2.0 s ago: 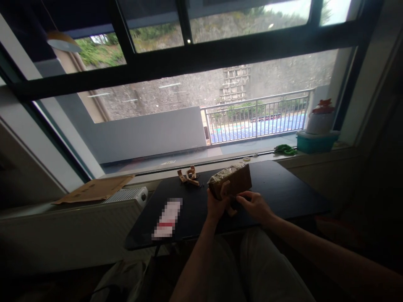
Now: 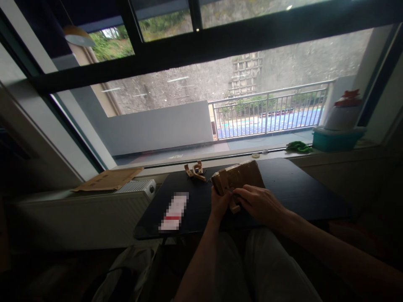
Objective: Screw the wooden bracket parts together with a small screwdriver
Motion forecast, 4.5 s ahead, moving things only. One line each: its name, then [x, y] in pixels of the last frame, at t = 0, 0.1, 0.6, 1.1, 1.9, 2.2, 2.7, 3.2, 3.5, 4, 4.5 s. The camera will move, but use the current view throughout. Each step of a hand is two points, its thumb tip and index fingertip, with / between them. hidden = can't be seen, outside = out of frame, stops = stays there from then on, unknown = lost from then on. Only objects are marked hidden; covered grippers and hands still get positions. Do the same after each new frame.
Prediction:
right hand: [241, 198]/[233, 193] [241, 197]/[233, 193] [241, 200]/[234, 195] [245, 201]/[236, 198] [244, 199]/[241, 200] [245, 195]/[244, 195] [242, 199]/[240, 195] [243, 201]/[239, 201] [243, 195]/[240, 197] [244, 203]/[237, 201] [244, 200]/[241, 191]

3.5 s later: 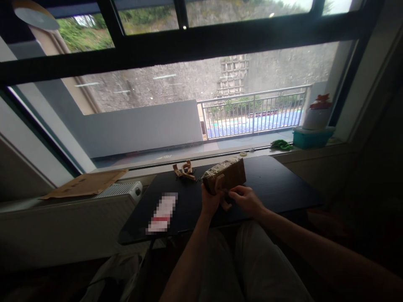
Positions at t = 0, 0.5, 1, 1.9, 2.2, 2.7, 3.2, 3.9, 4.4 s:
left hand: [225, 191]/[212, 183] [223, 191]/[211, 183] [223, 192]/[211, 183] [223, 191]/[211, 184] [223, 191]/[212, 184] [222, 191]/[211, 183] [224, 191]/[212, 184] [223, 189]/[211, 184] [214, 184]/[213, 181]
right hand: [231, 192]/[229, 194] [232, 200]/[226, 198] [232, 196]/[230, 188] [233, 199]/[225, 196] [230, 192]/[227, 192] [232, 199]/[225, 197] [231, 193]/[228, 190] [230, 192]/[228, 191] [225, 188]/[224, 185]

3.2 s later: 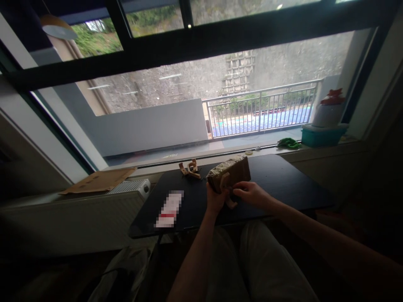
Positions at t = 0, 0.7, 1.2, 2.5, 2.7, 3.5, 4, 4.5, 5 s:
plastic-wrapped wooden block with bracket: [230, 173] [228, 174] [225, 173] [228, 187] [230, 191] [227, 186] stops
small black-handled screwdriver: [234, 190] [234, 190] [230, 185] [208, 180] [207, 175] stops
left hand: [229, 189]/[217, 182] [228, 187]/[216, 182] [219, 182]/[218, 179] [215, 207]/[215, 195] [215, 205]/[213, 195] [213, 195]/[214, 190] stops
right hand: [236, 191]/[233, 188] [235, 190]/[233, 190] [230, 186]/[229, 183] [211, 172]/[212, 177] [211, 170]/[210, 176] [207, 171]/[207, 174] [207, 173]/[208, 175] [206, 172]/[210, 173] [205, 170]/[207, 173]

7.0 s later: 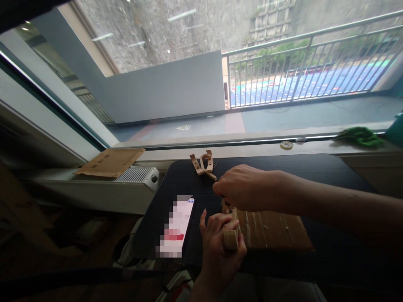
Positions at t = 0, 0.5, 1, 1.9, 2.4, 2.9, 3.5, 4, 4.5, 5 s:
small black-handled screwdriver: [228, 204] [228, 196] [229, 197] [230, 200] [230, 198] [230, 205] [229, 202] [229, 199] [234, 198] [230, 198]
right hand: [229, 197]/[231, 200] [223, 193]/[226, 192] [220, 189]/[229, 188] [229, 198]/[228, 195] [220, 189]/[229, 187] [222, 199]/[223, 197] [228, 203]/[226, 204] [231, 199]/[229, 196] [230, 194]/[241, 192] [227, 193]/[230, 194]

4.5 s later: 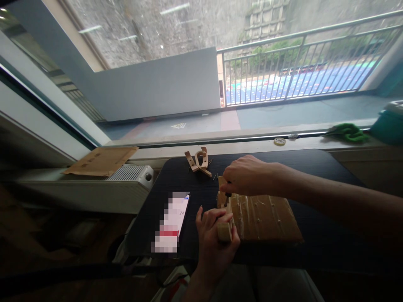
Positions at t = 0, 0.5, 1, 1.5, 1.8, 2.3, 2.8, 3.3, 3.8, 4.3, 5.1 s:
plastic-wrapped wooden block with bracket: [255, 218] [256, 219] [255, 221] [256, 217] [256, 222] [256, 221] [256, 220] [256, 219] [255, 222] [257, 218] [309, 223]
small black-handled screwdriver: [228, 193] [224, 193] [223, 197] [224, 193] hidden hidden hidden [225, 190] [223, 195] [242, 195] [348, 237]
left hand: [230, 227]/[234, 217] [230, 229]/[234, 217] [231, 227]/[234, 216] [231, 229]/[234, 217] [230, 228]/[234, 216] [231, 227]/[234, 216] [231, 228]/[234, 217] [230, 227]/[234, 216] [230, 228]/[234, 217] [236, 234]/[225, 208] [278, 238]/[275, 203]
right hand: [224, 188]/[235, 186] [221, 188]/[224, 189] [228, 189]/[225, 194] [218, 191]/[222, 184] [217, 194]/[218, 194] [220, 193]/[221, 195] [210, 191]/[220, 187] [222, 192]/[226, 192] [228, 187]/[226, 191] [247, 193]/[259, 201] [337, 237]/[329, 240]

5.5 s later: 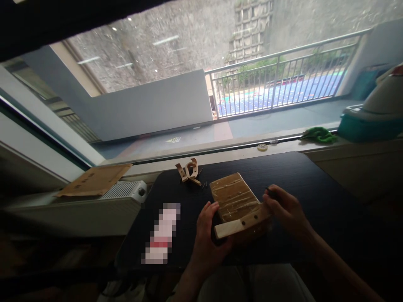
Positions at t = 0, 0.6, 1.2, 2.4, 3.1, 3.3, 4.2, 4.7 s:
plastic-wrapped wooden block with bracket: [238, 207] [237, 205] [238, 206] [235, 200] stops
small black-handled screwdriver: [267, 195] [272, 211] [281, 202] [259, 214] [260, 211] [258, 215] [262, 211] [259, 210]
left hand: [228, 235]/[219, 208] [245, 242]/[237, 208] [248, 242]/[237, 208] [250, 227]/[253, 226] stops
right hand: [264, 195]/[264, 199] [268, 218]/[263, 208] [287, 211]/[274, 203] [265, 213]/[267, 214] [266, 212]/[263, 210] [267, 212]/[266, 218] [270, 215]/[268, 213] [265, 213]/[264, 209]

